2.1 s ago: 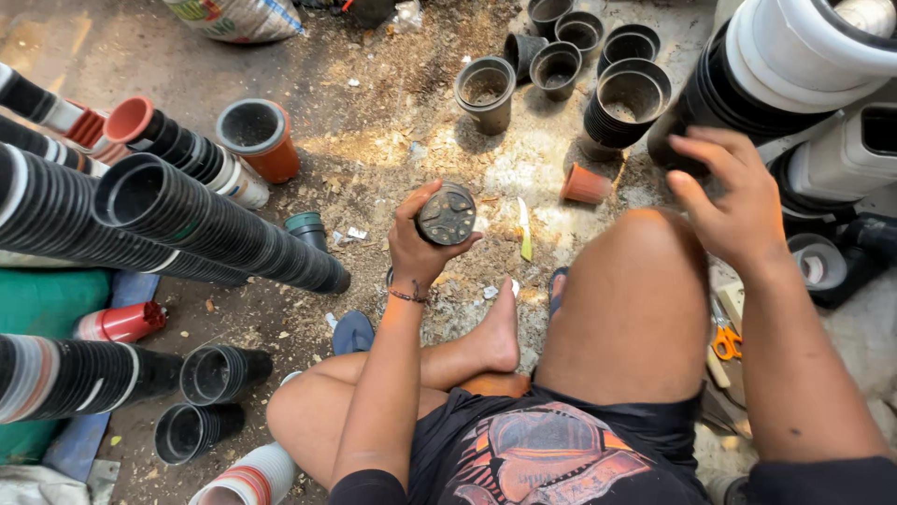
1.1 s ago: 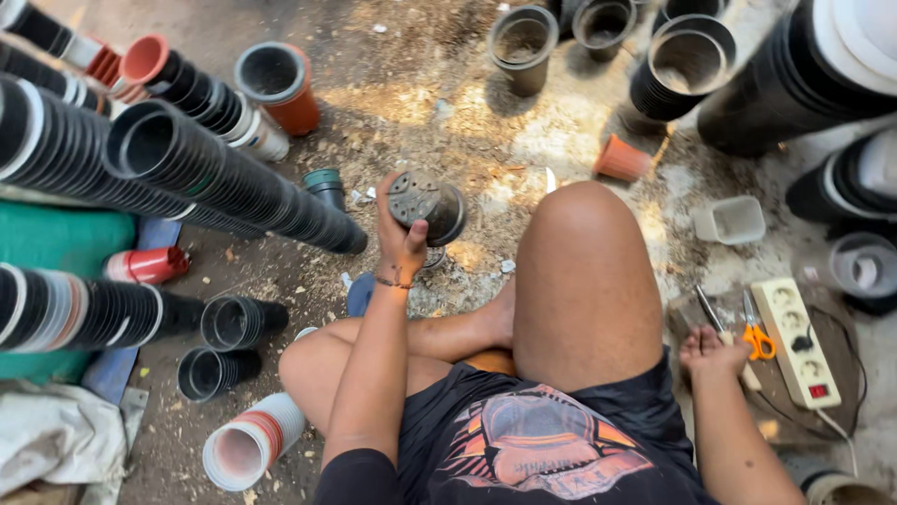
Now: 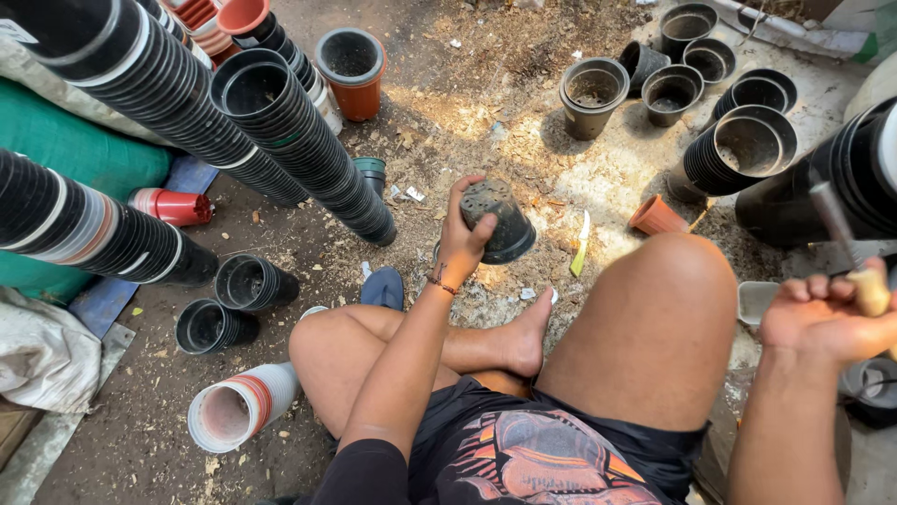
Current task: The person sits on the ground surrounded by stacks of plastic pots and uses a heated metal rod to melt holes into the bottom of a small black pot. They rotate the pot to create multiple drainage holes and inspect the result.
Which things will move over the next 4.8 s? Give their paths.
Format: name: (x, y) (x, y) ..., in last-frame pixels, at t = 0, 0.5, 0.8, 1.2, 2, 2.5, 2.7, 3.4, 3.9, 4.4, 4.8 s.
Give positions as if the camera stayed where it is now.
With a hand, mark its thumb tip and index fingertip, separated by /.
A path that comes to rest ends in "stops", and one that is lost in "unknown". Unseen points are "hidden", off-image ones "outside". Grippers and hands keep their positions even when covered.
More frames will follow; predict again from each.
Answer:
small black plastic pot: (498, 220) (528, 223) (564, 224) (545, 210) (564, 227) (593, 233) stops
soldering iron with wooden handle: (855, 260) (825, 249) (784, 282) (802, 289) (800, 276) (771, 286) (762, 286) (759, 288) (747, 291) stops
left hand: (486, 213)/(481, 182) (541, 234)/(518, 189) (571, 252)/(565, 192) (565, 245)/(547, 181) (566, 229)/(558, 181) (603, 267)/(609, 204) (600, 267)/(612, 206) (600, 266)/(619, 210) stops
right hand: (892, 299)/(864, 277) (886, 267)/(831, 248) (850, 282)/(792, 282) (865, 298)/(806, 298) (859, 283)/(809, 288) (822, 289)/(780, 289) (808, 288)/(772, 288) (797, 292)/(765, 291) (782, 294)/(755, 294) (777, 292)/(751, 289) (770, 294)/(749, 291)

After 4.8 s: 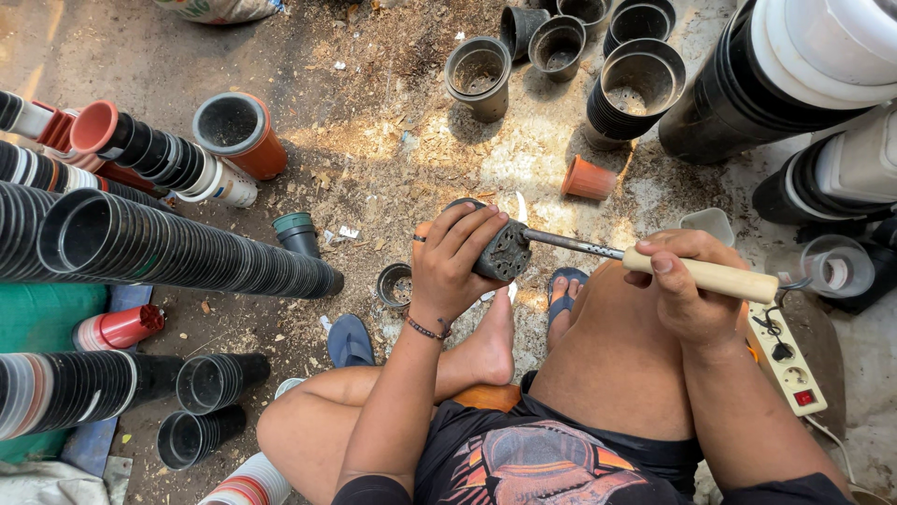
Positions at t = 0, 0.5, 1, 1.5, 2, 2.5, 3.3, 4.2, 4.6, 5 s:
soldering iron with wooden handle: (638, 261) (652, 262) (656, 264) (651, 265) (646, 267) (644, 267) (638, 265) (634, 264) stops
left hand: (511, 266)/(504, 218) (514, 266)/(491, 226) (515, 268)/(497, 230) stops
right hand: (663, 257)/(649, 256) (685, 259)/(666, 254) (686, 258)/(666, 259) (680, 258)/(663, 259) (674, 257)/(658, 258) (670, 258)/(656, 259) (661, 257)/(647, 259) (654, 258)/(642, 260) (644, 260)/(636, 259) (647, 262)/(638, 261)

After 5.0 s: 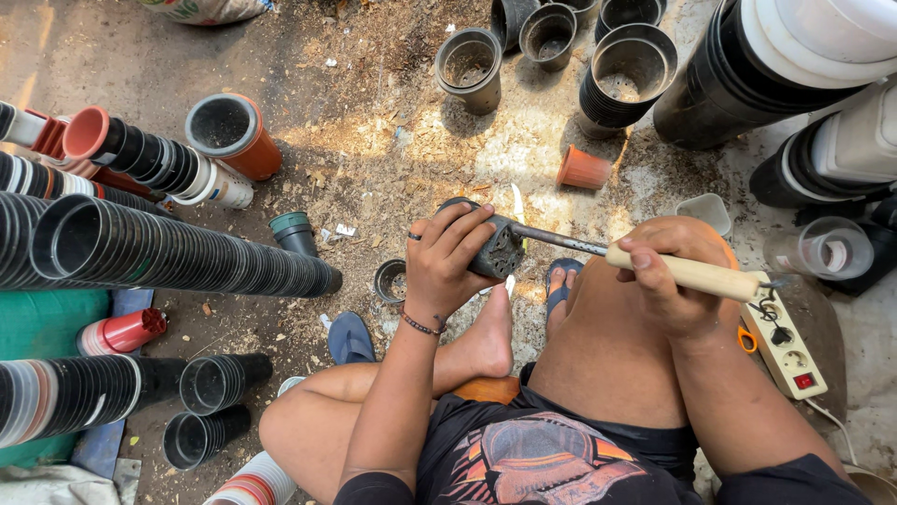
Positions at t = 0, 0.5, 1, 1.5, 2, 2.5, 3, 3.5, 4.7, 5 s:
small black plastic pot: (491, 243) (488, 242) (468, 240) (465, 241) (468, 241) (471, 243) stops
soldering iron with wooden handle: (621, 257) (626, 252) (645, 260) (608, 282) (606, 281) stops
left hand: (506, 266)/(492, 226) (506, 267)/(488, 226) (499, 266)/(452, 217) (491, 266)/(451, 217) (490, 266)/(456, 216) (489, 264)/(458, 215) (487, 265)/(458, 214) (489, 266)/(460, 214) stops
right hand: (638, 252)/(630, 251) (643, 248)/(631, 245) (681, 251)/(656, 254) (625, 278)/(610, 270) (619, 277)/(609, 270) (617, 268)/(608, 272) (616, 262)/(606, 268) (613, 261)/(611, 272) (628, 260)/(615, 264) (615, 265)/(608, 268)

